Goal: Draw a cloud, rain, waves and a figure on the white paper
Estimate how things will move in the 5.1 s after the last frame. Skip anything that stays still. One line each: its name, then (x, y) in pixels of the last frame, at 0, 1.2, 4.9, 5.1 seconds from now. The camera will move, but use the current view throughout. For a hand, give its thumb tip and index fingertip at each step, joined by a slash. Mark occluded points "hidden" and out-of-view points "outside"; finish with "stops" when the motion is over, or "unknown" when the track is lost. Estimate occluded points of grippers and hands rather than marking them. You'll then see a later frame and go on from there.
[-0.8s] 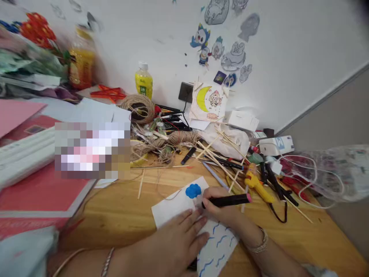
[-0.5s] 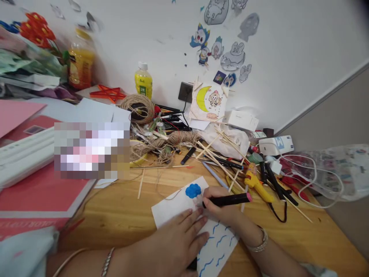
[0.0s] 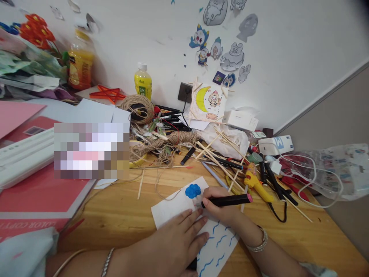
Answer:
black marker with pink end: (226, 201) (235, 200) (271, 186) (252, 193)
black cap of the pink marker: (193, 265) (188, 223) (178, 205) (178, 183)
white paper with cloud and waves drawing: (195, 229) (192, 228) (204, 215) (193, 228)
left hand: outside/(209, 235) (192, 226)/(193, 218) (180, 210)/(181, 202) (178, 189)/(180, 185)
right hand: (201, 198)/(205, 207) (215, 204)/(211, 209) (259, 175)/(244, 170) (234, 188)/(223, 184)

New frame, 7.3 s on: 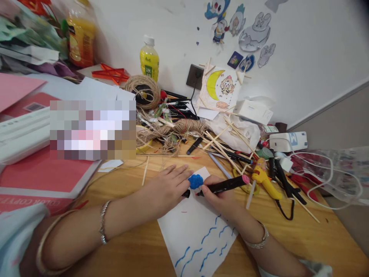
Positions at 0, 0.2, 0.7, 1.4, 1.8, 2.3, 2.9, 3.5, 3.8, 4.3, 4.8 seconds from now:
black marker with pink end: (225, 185) (225, 185) (225, 185) (226, 184) (246, 177) (255, 208) (237, 218) (237, 222) (218, 218) (215, 195) (185, 136)
black cap of the pink marker: (186, 193) (186, 193) (186, 193) (186, 193) (186, 188) (184, 183) (174, 183) (167, 187) (164, 189) (161, 178) (167, 150)
left hand: (185, 193)/(192, 184) (185, 193)/(193, 183) (185, 192)/(193, 183) (185, 193)/(192, 183) (187, 190)/(192, 180) (186, 186)/(195, 186) (197, 196)/(192, 191) (201, 203)/(193, 189) (195, 216)/(191, 194) (181, 185)/(186, 179) (162, 156)/(173, 153)
right hand: (200, 185)/(202, 194) (201, 185)/(203, 193) (200, 187)/(203, 195) (202, 185)/(205, 193) (219, 170)/(218, 178) (207, 191)/(199, 188) (223, 189)/(210, 197) (214, 203)/(191, 189) (203, 204)/(182, 194) (208, 192)/(197, 172) (188, 118)/(181, 117)

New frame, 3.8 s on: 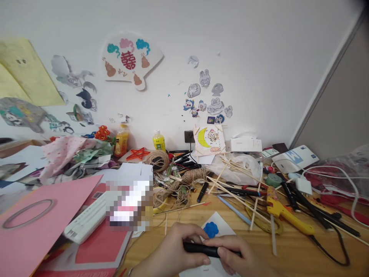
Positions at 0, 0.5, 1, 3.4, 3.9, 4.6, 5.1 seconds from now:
black marker with pink end: (212, 251) (206, 232) (189, 192) (187, 197) stops
black cap of the pink marker: (189, 247) (183, 234) (184, 201) (181, 207) stops
black marker with yellow tip: hidden hidden hidden hidden hidden (240, 242) (222, 223)
black cap of the yellow marker: hidden hidden hidden hidden hidden (217, 222) (209, 219)
left hand: (213, 266)/(209, 245) (196, 235)/(200, 228) (179, 209)/(188, 204) unknown
right hand: (217, 251)/(201, 246) (218, 237)/(209, 219) (193, 169)/(187, 170) unknown

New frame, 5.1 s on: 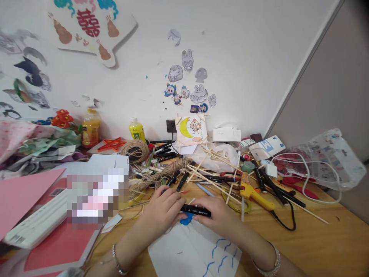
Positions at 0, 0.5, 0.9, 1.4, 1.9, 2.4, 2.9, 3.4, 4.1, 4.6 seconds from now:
black marker with yellow tip: (197, 210) (261, 198) (238, 205) (217, 216) stops
black cap of the yellow marker: (184, 208) (140, 217) (184, 209) (184, 212) (186, 217) stops
left hand: (188, 212)/(184, 205) (149, 218)/(143, 219) (187, 225)/(185, 212) (184, 224)/(188, 208) (184, 224)/(189, 215) (186, 225)/(188, 218) stops
right hand: (193, 218)/(188, 209) (251, 200)/(240, 185) (222, 196)/(223, 184) (196, 220)/(197, 220) (195, 220)/(201, 232) stops

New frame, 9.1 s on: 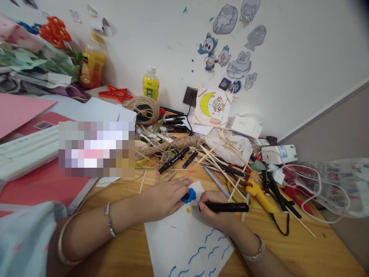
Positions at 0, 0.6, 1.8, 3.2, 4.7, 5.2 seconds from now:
right hand: (198, 202)/(202, 212) (199, 202)/(203, 212) (199, 201)/(203, 210) (203, 197)/(204, 205) stops

